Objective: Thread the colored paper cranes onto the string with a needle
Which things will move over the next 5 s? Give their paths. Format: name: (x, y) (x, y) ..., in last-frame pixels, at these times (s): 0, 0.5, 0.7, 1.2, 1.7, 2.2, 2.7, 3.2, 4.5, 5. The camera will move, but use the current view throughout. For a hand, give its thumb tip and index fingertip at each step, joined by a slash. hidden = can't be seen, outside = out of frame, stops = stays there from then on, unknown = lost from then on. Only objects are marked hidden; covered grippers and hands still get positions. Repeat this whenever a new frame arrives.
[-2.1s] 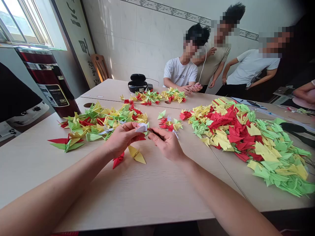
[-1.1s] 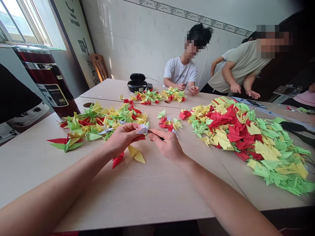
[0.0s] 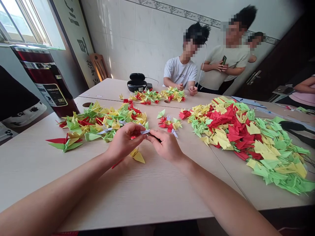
small black thread snips: (155, 137) (156, 137) (161, 131) (167, 127) (154, 137) (156, 133) (157, 132) (158, 131) (155, 136) (158, 134)
lavender paper crane: (145, 132) (146, 138) (152, 129) (166, 122) (168, 126) stops
red paper crane: (135, 136) (135, 136) (135, 136) (138, 136) (139, 131) (141, 125) (148, 131) (141, 128) (144, 137) (146, 133)
left hand: (148, 136)/(145, 132) (148, 136)/(148, 136) (143, 134)/(145, 133) (140, 137)/(144, 135) (136, 138)/(138, 137) (140, 130)/(140, 131) (145, 135)/(144, 136) (144, 128)/(139, 123) (141, 137)/(148, 128) (149, 135)/(148, 134)
right hand: (148, 136)/(145, 138) (149, 137)/(148, 135) (155, 130)/(154, 132) (162, 127)/(160, 125) (154, 141)/(147, 135) (150, 136)/(148, 133) (148, 135)/(146, 130) (150, 132)/(148, 125) (146, 138)/(145, 132) (149, 134)/(148, 133)

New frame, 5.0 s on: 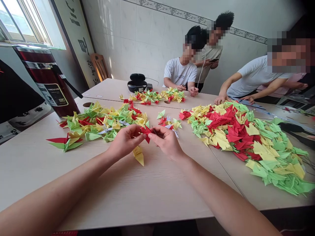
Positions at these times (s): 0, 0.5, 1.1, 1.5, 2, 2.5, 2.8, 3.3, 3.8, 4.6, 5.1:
small black thread snips: (158, 134) (155, 137) (155, 136) (157, 136) (179, 120) (156, 134) (154, 137) stops
red paper crane: (146, 133) (143, 130) (144, 131) (144, 131) (172, 124) (165, 123) stops
red paper crane: hidden hidden hidden hidden (133, 141) (136, 137) (140, 137) (143, 138) (145, 135) (143, 131) (143, 134)
left hand: (149, 135)/(148, 134) (145, 130)/(144, 132) (148, 134)/(147, 135) (146, 136)/(146, 136) (141, 142)/(143, 142) (139, 132)/(142, 132) (140, 130)/(143, 129) (143, 133)/(145, 135) (145, 135)/(146, 135) (146, 130)/(141, 131) (148, 134)/(147, 132)
right hand: (149, 134)/(148, 133) (148, 138)/(146, 131) (150, 136)/(147, 133) (147, 137)/(148, 128) (172, 117)/(172, 117) (149, 135)/(149, 135) (146, 138)/(144, 135) (144, 137)/(144, 136) (147, 134)/(147, 134) (148, 135)/(143, 129) (147, 137)/(143, 131)

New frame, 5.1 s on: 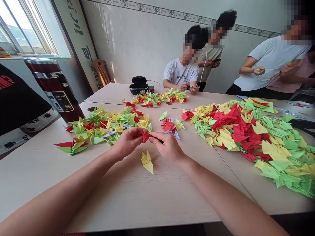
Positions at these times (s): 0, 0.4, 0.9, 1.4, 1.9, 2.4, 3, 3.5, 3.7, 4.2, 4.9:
small black thread snips: (157, 139) (157, 137) (157, 137) (156, 139) (160, 136) (175, 126) (158, 135) (159, 137) (160, 134) (157, 141) (157, 139)
red paper crane: (146, 136) (143, 130) (139, 129) (142, 132) (147, 135) (163, 128) (164, 124) stops
yellow paper crane: (147, 162) (147, 162) (147, 162) (147, 162) (147, 162) (146, 158) (144, 132) (144, 132) (143, 131) (148, 143) (143, 134)
left hand: (150, 136)/(149, 134) (144, 129)/(142, 132) (143, 130)/(141, 131) (147, 134)/(145, 133) (152, 140)/(149, 137) (149, 160)/(151, 156) (146, 134)/(142, 131) (146, 133)/(142, 131) (145, 134)/(142, 130) (146, 141)/(150, 132) (146, 133)/(142, 137)
right hand: (150, 139)/(145, 133) (149, 138)/(146, 131) (150, 138)/(146, 131) (150, 138)/(145, 134) (151, 136)/(151, 135) (167, 124)/(167, 123) (151, 136)/(148, 132) (152, 137)/(147, 132) (153, 135)/(150, 131) (149, 142)/(148, 140) (150, 140)/(148, 137)

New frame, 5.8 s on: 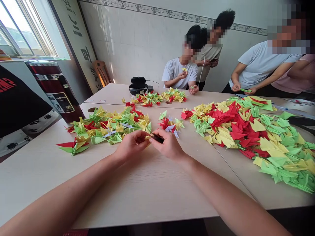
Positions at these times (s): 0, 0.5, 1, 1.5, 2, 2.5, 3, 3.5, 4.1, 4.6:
small black thread snips: (157, 138) (171, 126) (154, 136) (160, 134) (157, 135) (157, 136) (157, 137) (158, 136) (159, 137) (183, 119)
yellow paper crane: (148, 137) (169, 128) stops
green paper crane: (148, 128) (148, 128) (146, 132) (145, 130) (145, 130) (145, 131) (146, 134) (150, 138) (150, 139) (172, 121)
left hand: (152, 141)/(151, 139) (143, 134)/(143, 133) (144, 133)/(145, 131) (145, 130)/(141, 133) (144, 132)/(142, 133) (144, 132)/(142, 132) (145, 132)/(142, 133) (147, 136)/(146, 137) (149, 138)/(149, 140) (141, 133)/(142, 133)
right hand: (150, 139)/(151, 139) (165, 125)/(164, 123) (151, 136)/(146, 133) (151, 133)/(150, 128) (152, 135)/(146, 131) (151, 136)/(145, 133) (152, 136)/(151, 133) (153, 136)/(151, 136) (151, 137)/(153, 139) (177, 117)/(177, 118)

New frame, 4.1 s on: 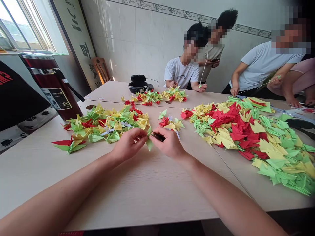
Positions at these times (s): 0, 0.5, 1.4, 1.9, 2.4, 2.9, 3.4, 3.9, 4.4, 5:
small black thread snips: (158, 136) (183, 119) (145, 138) (146, 138) (154, 136) (155, 132) (155, 133) stops
green paper crane: (149, 139) (171, 121) stops
yellow paper crane: (143, 123) (143, 123) (140, 125) (140, 127) (141, 131) (138, 123) (139, 124) (141, 129) stops
left hand: (148, 137)/(148, 139) (140, 132)/(141, 132) (134, 130)/(137, 130) (134, 130)/(138, 130) (143, 132)/(145, 130) (139, 125)/(137, 127) (141, 126)/(139, 128) (143, 130)/(142, 131) (144, 130)/(142, 131) (143, 130)/(140, 130)
right hand: (151, 136)/(152, 138) (177, 117)/(176, 117) (147, 141)/(139, 132) (143, 138)/(139, 134) (148, 136)/(147, 135) (148, 133)/(148, 129) (149, 133)/(145, 126) (148, 133)/(142, 130) stops

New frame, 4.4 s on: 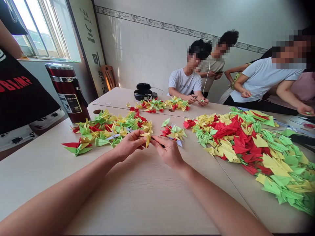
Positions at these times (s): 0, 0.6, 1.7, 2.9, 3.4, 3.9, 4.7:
small black thread snips: (158, 142) (158, 142) (159, 143) (182, 129) (169, 135) (161, 138) (160, 140)
yellow paper crane: (147, 136) (147, 136) (150, 141) (174, 135) stops
green paper crane: hidden hidden hidden hidden (126, 129) (143, 132) (148, 134)
left hand: (149, 137)/(147, 138) (149, 137)/(145, 137) (153, 141)/(149, 142) (137, 130)/(139, 130) (127, 129)/(129, 133) (141, 126)/(138, 124) (148, 133)/(145, 130)
right hand: (153, 141)/(147, 138) (153, 141)/(148, 137) (153, 142)/(151, 139) (177, 126)/(176, 126) (164, 134)/(163, 133) (155, 140)/(153, 132) (154, 141)/(151, 136)

